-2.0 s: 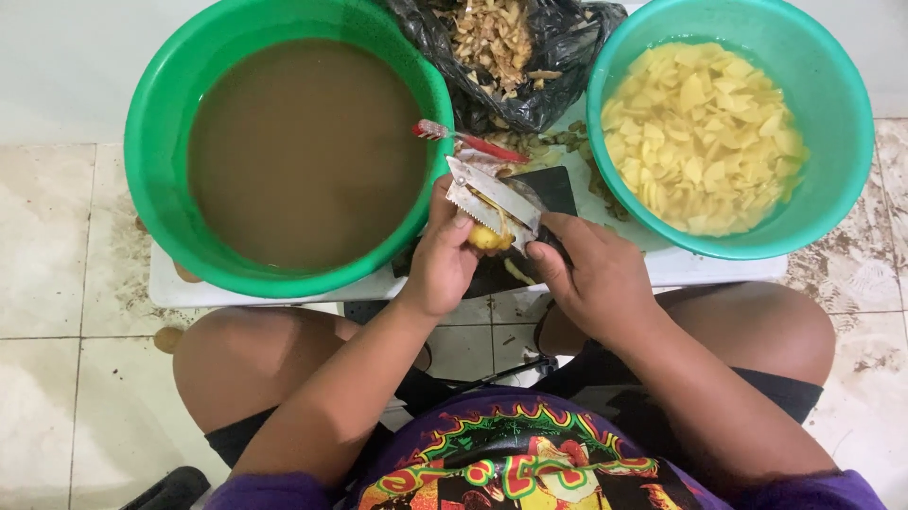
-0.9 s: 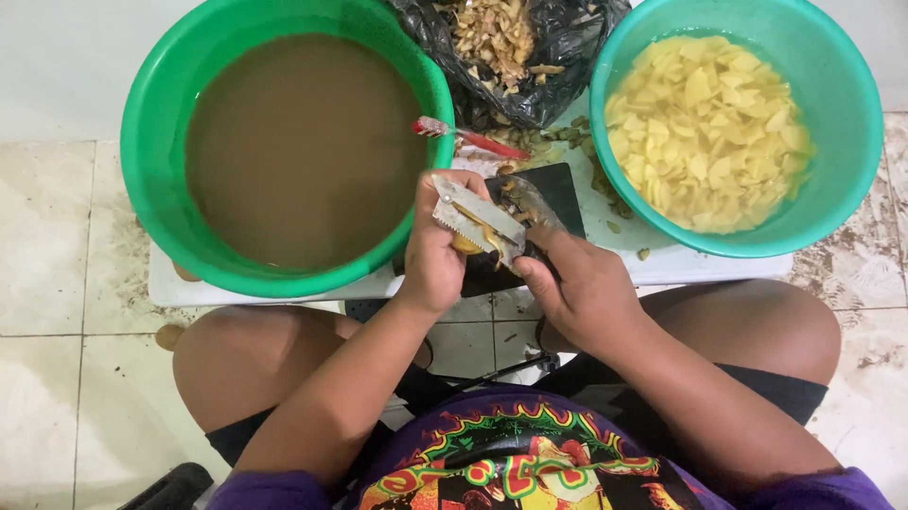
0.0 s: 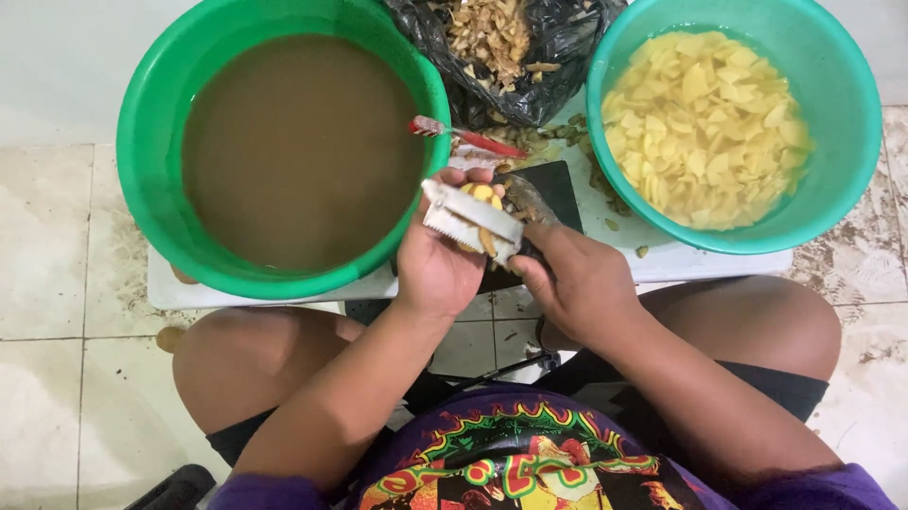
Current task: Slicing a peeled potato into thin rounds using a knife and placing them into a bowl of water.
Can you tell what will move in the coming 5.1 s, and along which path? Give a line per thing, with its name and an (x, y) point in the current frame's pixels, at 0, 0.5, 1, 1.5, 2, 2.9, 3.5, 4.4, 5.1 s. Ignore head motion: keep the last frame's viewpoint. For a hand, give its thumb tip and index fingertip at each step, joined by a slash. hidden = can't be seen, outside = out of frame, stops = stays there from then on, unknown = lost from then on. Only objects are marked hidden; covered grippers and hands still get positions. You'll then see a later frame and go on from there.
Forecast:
metal peeler knife with black handle: (490, 225) (481, 231) (482, 231) (482, 222) (491, 207) (525, 166) (541, 173) (498, 223) (492, 219)
peeled yellow potato: (480, 210) (464, 204) (461, 202) (470, 232) (472, 233) (484, 215) (478, 196) (446, 178) (459, 183)
left hand: (432, 197)/(460, 181) (431, 192)/(426, 180) (422, 182)/(432, 176) (427, 188)/(442, 192) (435, 199)/(446, 198) (454, 198)/(465, 193) (476, 188)/(463, 158) (408, 169)/(421, 153) (432, 182)/(439, 159)
right hand: (514, 260)/(526, 231) (508, 266)/(517, 237) (507, 266)/(517, 237) (509, 258)/(519, 231) (517, 246)/(525, 222) (546, 209)/(555, 188) (521, 230)/(527, 201) (521, 250)/(532, 221) (518, 250)/(525, 223)

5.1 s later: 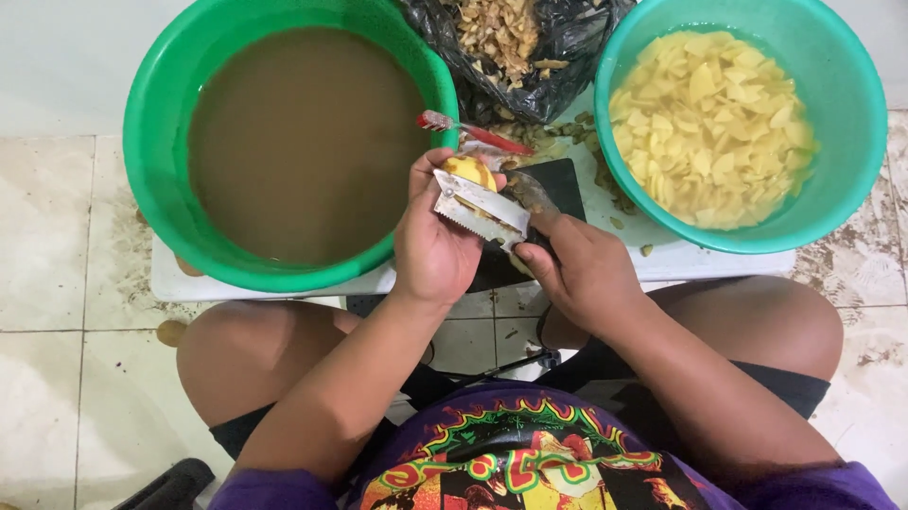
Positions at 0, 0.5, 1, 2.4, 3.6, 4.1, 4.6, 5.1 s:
metal peeler knife with black handle: (498, 215) (497, 208) (507, 197) (545, 158) (502, 201) (494, 206) (488, 211) (524, 173)
peeled yellow potato: (467, 178) (481, 202) (490, 219) (501, 213) (471, 216) (457, 216) (459, 222) (476, 229)
left hand: (439, 177)/(447, 154) (462, 200)/(465, 165) (463, 201)/(466, 168) (506, 215)/(518, 179) (439, 190)/(449, 170) (430, 202)/(435, 179) (435, 195)/(435, 186) (460, 203)/(460, 196)
right hand: (524, 246)/(530, 220) (519, 241)/(530, 213) (531, 233)/(540, 208) (561, 203)/(580, 177) (532, 240)/(534, 214) (525, 243)/(521, 226) (519, 249)/(518, 232) (546, 219)/(555, 199)

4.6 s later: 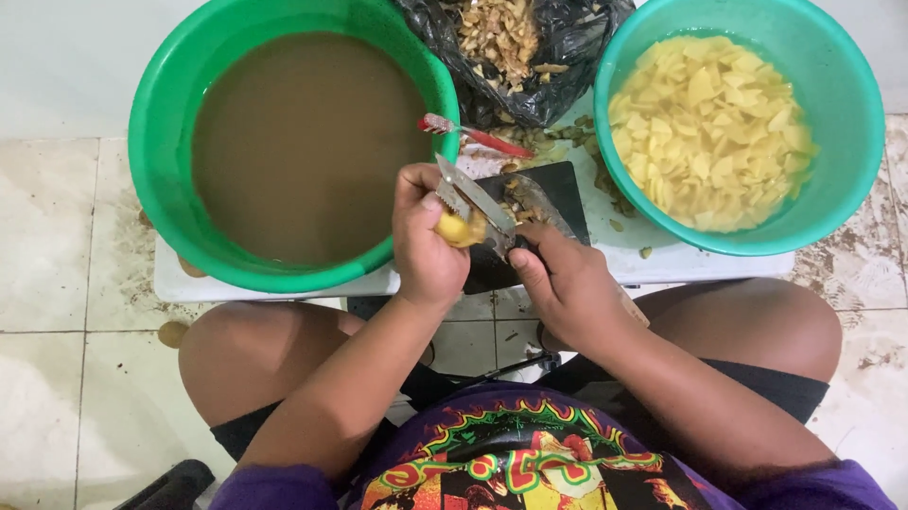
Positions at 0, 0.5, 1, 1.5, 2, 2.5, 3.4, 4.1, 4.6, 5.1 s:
metal peeler knife with black handle: (488, 213) (524, 176) (551, 156) (514, 195) (544, 170) (558, 160) (514, 209) (510, 206) (502, 215) (504, 216)
peeled yellow potato: (460, 224) (476, 231) (490, 223) (466, 213) (484, 190) (481, 188) (454, 183) (475, 209) (464, 213) (467, 218)
left hand: (436, 197)/(436, 188) (461, 205)/(460, 198) (466, 182)/(496, 178) (443, 174)/(455, 168) (477, 198)/(466, 157) (489, 213)/(472, 154) (439, 182)/(440, 157) (462, 208)/(460, 172) (458, 199)/(455, 171) (458, 207)/(454, 173)
right hand: (519, 251)/(518, 234) (546, 221)/(555, 202) (567, 203)/(578, 183) (544, 228)/(545, 209) (568, 209)/(562, 203) (580, 203)/(573, 199) (542, 242)/(550, 213) (537, 243)/(543, 213) (529, 247)/(535, 217) (530, 246)/(537, 217)

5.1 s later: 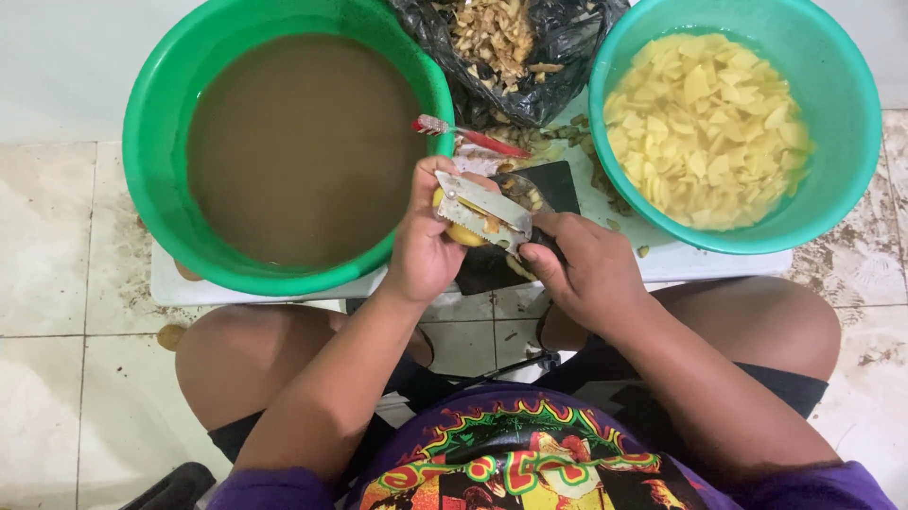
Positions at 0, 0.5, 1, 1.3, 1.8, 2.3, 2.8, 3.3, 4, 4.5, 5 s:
metal peeler knife with black handle: (499, 217) (526, 182) (503, 209) (504, 205) (501, 209) (499, 207) (503, 206) (503, 208) (528, 158) (535, 163) (511, 209)
peeled yellow potato: (463, 220) (469, 202) (465, 198) (477, 219) (482, 230) (481, 233) (471, 221) (463, 229) (514, 224) (484, 209) (466, 205)
left hand: (453, 209)/(449, 175) (452, 199)/(459, 166) (449, 193)/(450, 164) (464, 209)/(460, 171) (465, 225)/(465, 181) (466, 229)/(464, 172) (454, 207)/(461, 172) (460, 215)/(471, 173) (518, 238)/(530, 180) (472, 202)/(491, 169) (450, 194)/(470, 158)
right hand: (526, 247)/(532, 218) (556, 222)/(559, 203) (530, 244)/(542, 215) (532, 242)/(542, 214) (529, 246)/(537, 217) (528, 242)/(532, 219) (527, 242)/(539, 215) (533, 246)/(543, 218) (548, 210)/(563, 186) (564, 209)/(567, 185) (541, 238)/(548, 214)

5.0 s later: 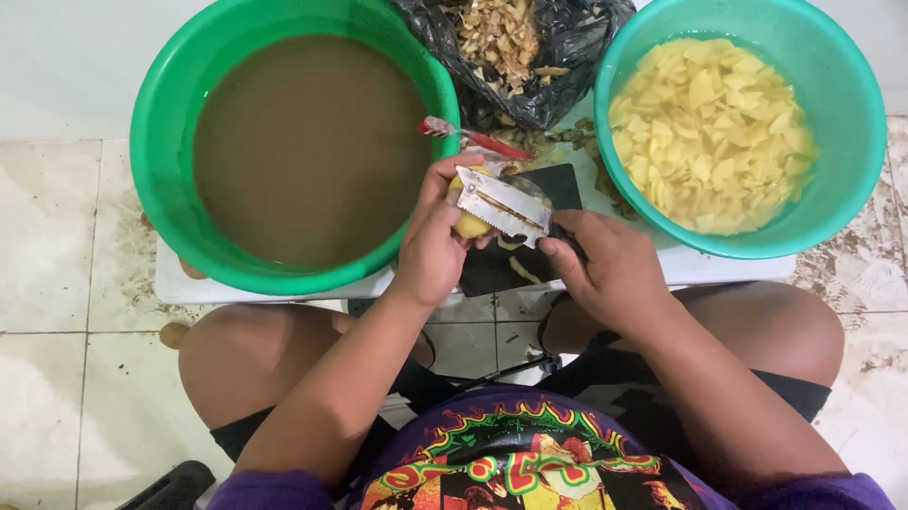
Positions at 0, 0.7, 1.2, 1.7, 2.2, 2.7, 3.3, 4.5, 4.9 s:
metal peeler knife with black handle: (516, 211) (519, 196) (540, 172) (545, 165) (552, 156) (545, 162) stops
peeled yellow potato: (471, 207) (497, 226) (514, 227) (510, 228) (493, 213) (381, 192) hidden hidden hidden
left hand: (456, 196)/(476, 160) (485, 222)/(505, 184) (514, 237)/(529, 196) (509, 232)/(528, 183) (479, 215)/(505, 174) (376, 210)/(376, 180) (387, 195)/(380, 205) (381, 164)/(336, 92) (390, 172)/(360, 134)
right hand: (546, 240)/(553, 217) (548, 232)/(553, 211) (560, 210)/(581, 188) (560, 207)/(583, 188) (572, 199)/(589, 183) (568, 202)/(583, 185) stops

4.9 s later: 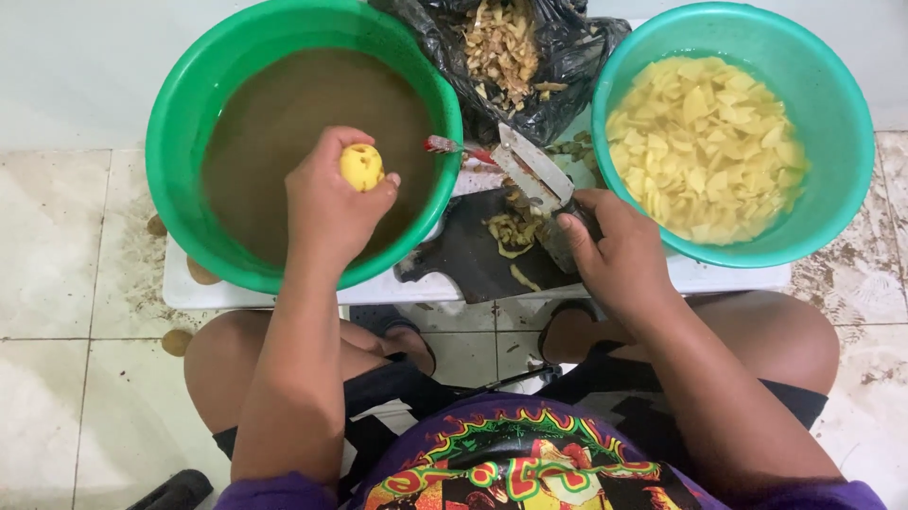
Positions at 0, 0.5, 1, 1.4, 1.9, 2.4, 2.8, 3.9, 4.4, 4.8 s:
metal peeler knife with black handle: (543, 178) (542, 179) (524, 203) (509, 221) (506, 227) (501, 223) (497, 225) (543, 176) (547, 173) (557, 171)
peeled yellow potato with brown spots: (360, 167) (385, 163) (476, 212) (471, 216) (463, 204) (475, 229) (480, 238) (511, 243) (496, 233) (494, 219)
left hand: (394, 183)/(367, 146) (372, 151)/(372, 127) (459, 193)/(476, 174) (447, 193)/(470, 173) (443, 199)/(457, 175) (453, 223)/(462, 191) (458, 238)/(464, 193) (515, 254)/(528, 223) (493, 236)/(502, 199) (513, 234)/(501, 181)
right hand: (564, 216)/(577, 198) (563, 214)/(577, 197) (553, 233)/(558, 216) (534, 250)/(542, 226) (537, 258)/(545, 236) (528, 255)/(536, 233) (526, 261)/(537, 239) (557, 222)/(581, 205) (562, 218)/(583, 203) (577, 213)/(582, 202)

